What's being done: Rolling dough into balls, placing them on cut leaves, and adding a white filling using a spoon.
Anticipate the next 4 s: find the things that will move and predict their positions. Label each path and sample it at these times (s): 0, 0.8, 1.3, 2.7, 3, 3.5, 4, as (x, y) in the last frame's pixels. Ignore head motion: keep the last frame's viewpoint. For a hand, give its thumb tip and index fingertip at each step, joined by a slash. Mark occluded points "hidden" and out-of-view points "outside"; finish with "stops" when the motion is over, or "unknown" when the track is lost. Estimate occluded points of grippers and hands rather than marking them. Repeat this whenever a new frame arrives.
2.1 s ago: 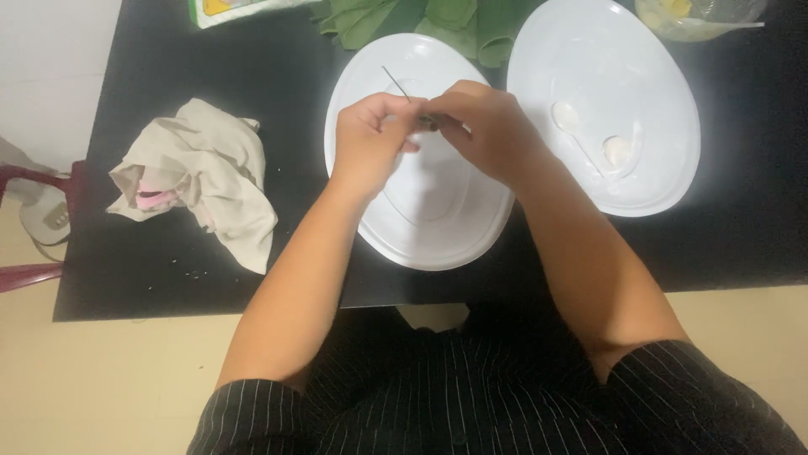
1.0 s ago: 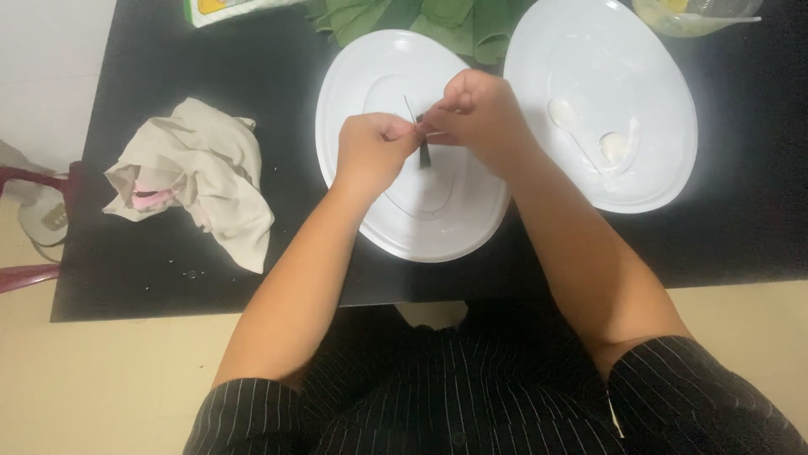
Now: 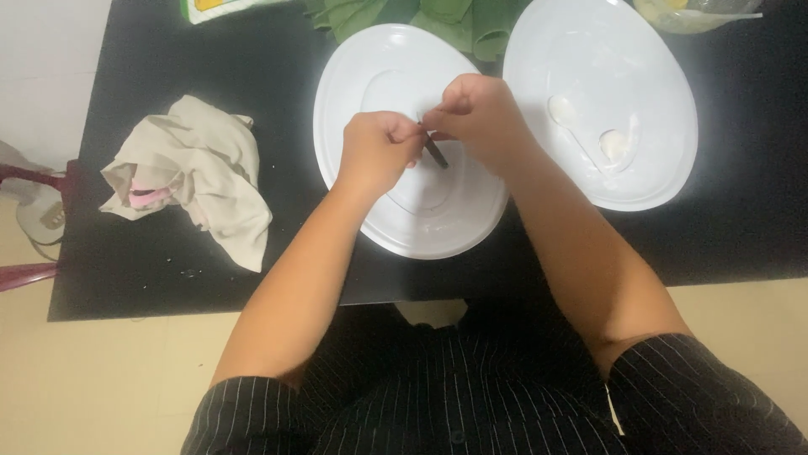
rolled green leaf parcel with a thin tie: (432, 148) (423, 165) (427, 170) (424, 140) (427, 145) (422, 165) (436, 159)
left hand: (416, 135)/(409, 162) (420, 141)/(415, 146) (421, 154)/(401, 169) (413, 116)/(421, 120) (419, 120)/(422, 128) (406, 115)/(414, 121) (401, 136)/(412, 130)
right hand: (425, 118)/(448, 119) (430, 131)/(436, 122) (429, 128)/(440, 123) (431, 104)/(426, 117) (418, 126)/(426, 121) (421, 139)/(424, 132) (424, 142)/(424, 139)

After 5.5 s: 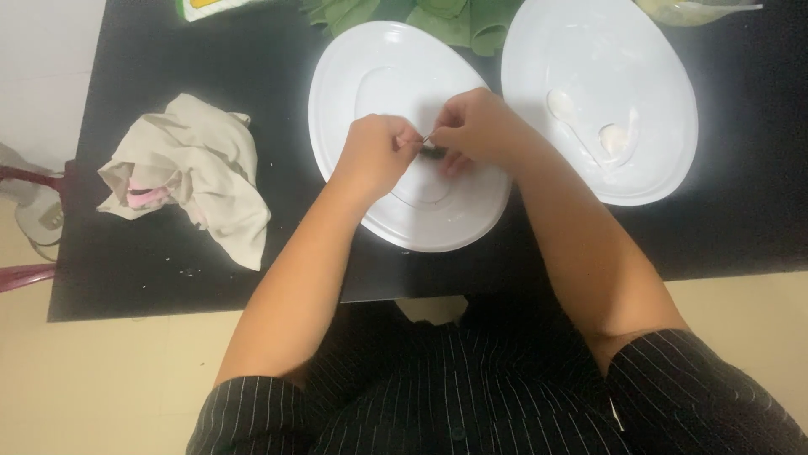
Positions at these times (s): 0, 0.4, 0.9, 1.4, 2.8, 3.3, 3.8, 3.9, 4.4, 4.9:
rolled green leaf parcel with a thin tie: (432, 152) (427, 149) (403, 126) (397, 99) (417, 144) stops
left hand: (414, 143)/(415, 148) (415, 139)/(418, 142) (396, 102)/(399, 110) (388, 83)/(390, 85) (408, 134)/(410, 153) (411, 131)/(416, 134) (407, 140)/(417, 137) (407, 138)/(416, 136) (407, 142)/(415, 146) (403, 135)/(417, 143)
right hand: (430, 142)/(431, 145) (432, 140)/(429, 140) (416, 121)/(415, 122) (411, 115)/(416, 122) (418, 134)/(424, 136) (414, 131)/(432, 134) (414, 136)/(416, 132) (416, 137)/(416, 132) (414, 140)/(416, 127) (433, 126)/(422, 118)

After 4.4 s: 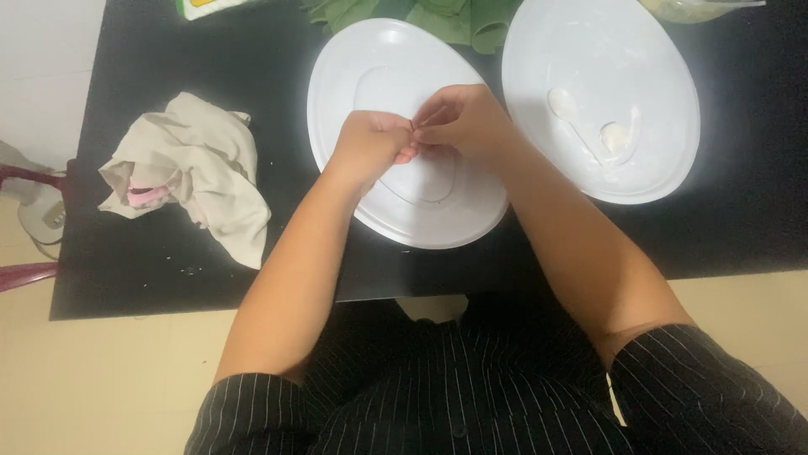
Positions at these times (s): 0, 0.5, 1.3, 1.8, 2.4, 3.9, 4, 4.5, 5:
rolled green leaf parcel with a thin tie: (415, 140) (418, 142) (415, 143) (416, 144) (414, 143) (412, 148) (412, 148) (414, 120) (422, 101)
left hand: (408, 140)/(416, 144) (404, 134)/(418, 141) (409, 129)/(414, 132) (389, 118)/(402, 117) (398, 135)/(410, 133) (397, 132)/(405, 142) (393, 128)/(403, 139) (376, 113)/(391, 115) (379, 109)/(391, 104)
right hand: (415, 138)/(417, 125) (434, 124)/(423, 116) (418, 139)/(416, 132) (420, 140)/(414, 138) (418, 132)/(412, 132) (426, 139)/(424, 141) (428, 143)/(424, 145) (440, 121)/(435, 130) (451, 99)/(443, 103)

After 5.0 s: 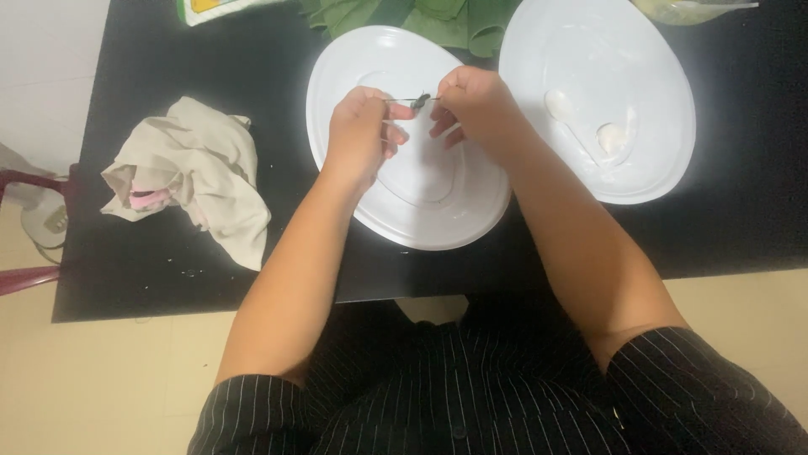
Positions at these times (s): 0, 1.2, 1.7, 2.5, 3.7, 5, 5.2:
rolled green leaf parcel with a thin tie: (420, 102) (426, 102) (426, 112) (424, 108) (411, 102) (481, 90) (563, 12)
left hand: (378, 111)/(390, 106) (411, 106)/(417, 123) (413, 101)/(419, 124) (403, 93)/(417, 120) (404, 105)/(402, 130) (395, 92)/(409, 108) (388, 94)/(401, 106)
right hand: (449, 101)/(441, 105) (443, 101)/(442, 93) (441, 108)/(442, 106) (438, 92)/(439, 104) (421, 98)/(421, 110) (470, 76)/(470, 80) (564, 23)/(561, 22)

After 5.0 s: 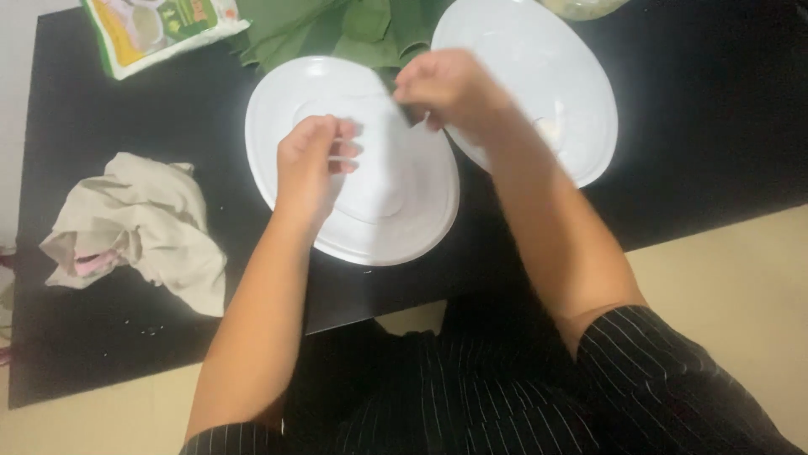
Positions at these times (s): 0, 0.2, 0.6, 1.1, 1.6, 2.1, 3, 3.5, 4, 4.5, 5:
rolled green leaf parcel with a thin tie: (409, 109) (476, 24) (494, 34) stops
small square green leaf piece: hidden hidden hidden hidden hidden hidden hidden hidden hidden outside (350, 133)
left hand: (330, 120)/(348, 132) (325, 122)/(339, 132) (322, 126)/(335, 133) (317, 125)/(330, 132) (323, 125)/(342, 131) (330, 122)/(344, 132) (324, 121)/(339, 126) (327, 119)/(339, 127) (328, 118)/(339, 127) (319, 120)/(335, 123) (339, 127)/(351, 102)
right hand: (400, 94)/(401, 98) (482, 32)/(480, 31) (511, 33)/(502, 41) outside/(491, 4) (364, 19)/(380, 19) (364, 29)/(377, 10) outside (370, 6)/(376, 2) outside outside (351, 121)/(357, 88)

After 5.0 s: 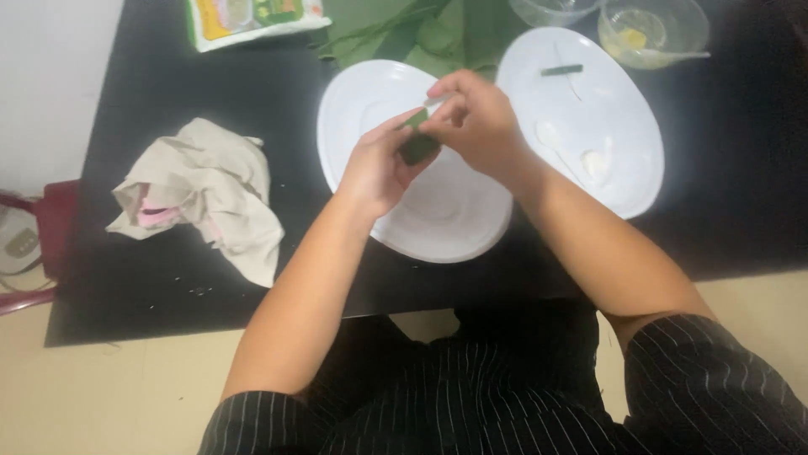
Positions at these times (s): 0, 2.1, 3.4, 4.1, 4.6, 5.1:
small square green leaf piece: (419, 136) (397, 139) (394, 128) (403, 127) (395, 128) (412, 144)
white plastic spoon: (558, 153) hidden (427, 119) (423, 135) (446, 126) (514, 65)
left hand: (411, 129)/(424, 109) (353, 111)/(399, 115) (372, 112)/(391, 100) (327, 108)/(400, 101) (335, 105)/(399, 100) (360, 102)/(420, 117)

